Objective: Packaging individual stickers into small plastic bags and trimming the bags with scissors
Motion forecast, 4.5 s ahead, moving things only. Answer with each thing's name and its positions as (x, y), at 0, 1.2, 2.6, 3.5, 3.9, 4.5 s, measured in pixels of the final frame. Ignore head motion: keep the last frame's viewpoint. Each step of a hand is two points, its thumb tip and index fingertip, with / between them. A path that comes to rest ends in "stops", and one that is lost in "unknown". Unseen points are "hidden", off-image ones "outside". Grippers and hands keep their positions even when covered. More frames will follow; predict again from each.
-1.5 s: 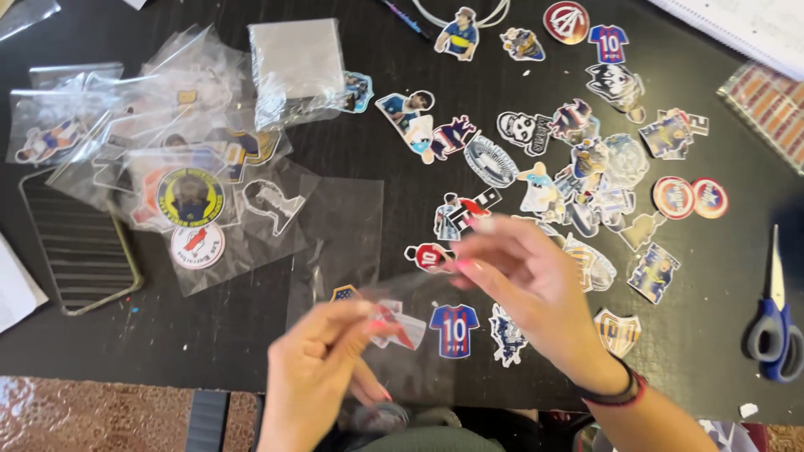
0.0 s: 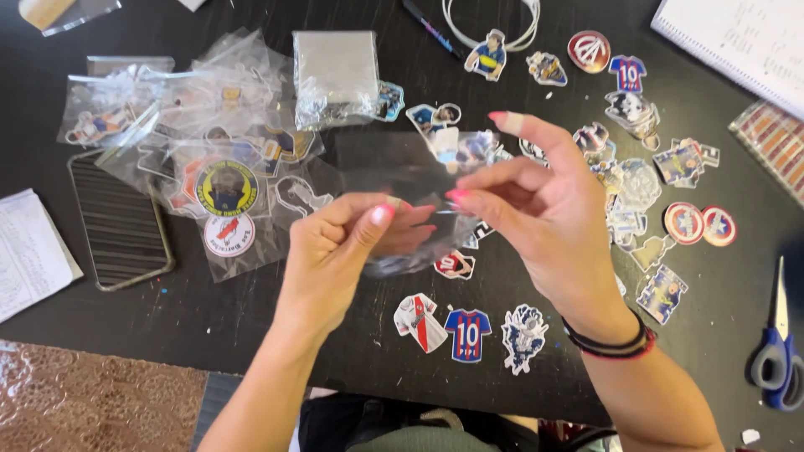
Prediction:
clear plastic sticker bag: (412, 201) (501, 215) (483, 201) (500, 207) (537, 241) (547, 247)
blue-handled scissors: (779, 342) (779, 342) (773, 347) (800, 369) (664, 300) (656, 290)
left hand: (388, 213)/(405, 208) (468, 218)/(477, 221) (458, 198)/(464, 200) (468, 199)/(472, 200) (492, 225)/(503, 224) (505, 236)/(517, 238)
right hand: (465, 201)/(497, 124) (574, 182)/(623, 140) (766, 362)/(789, 373) outside/(763, 366) (667, 386)/(695, 341) (668, 368)/(717, 317)

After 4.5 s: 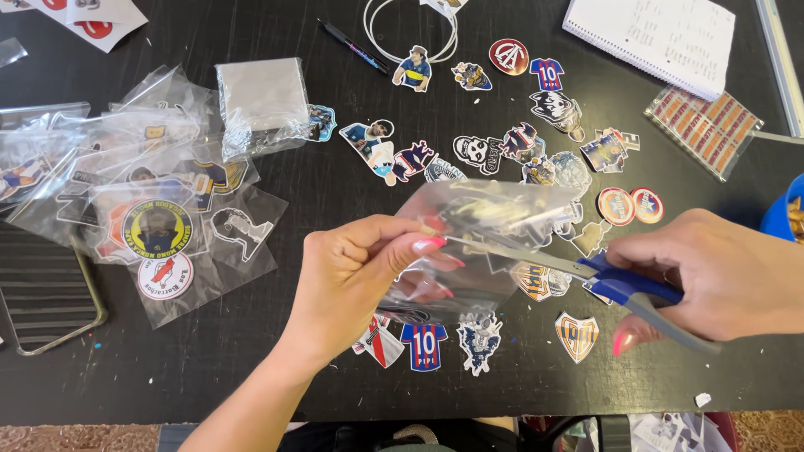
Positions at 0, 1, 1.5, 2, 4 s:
clear plastic sticker bag: (467, 249) (497, 275) (496, 274) (484, 284) (327, 259)
blue-handled scissors: (597, 274) (581, 276) (576, 274) (561, 271) (684, 301)
left hand: (426, 244)/(440, 244) (458, 261)/(474, 264) (461, 269)/(477, 274) (461, 271)/(479, 268) unknown
right hand: (611, 348)/(648, 292) (579, 334)/(636, 292) (568, 326)/(623, 298) (558, 316)/(602, 294) (500, 228)/(499, 205)

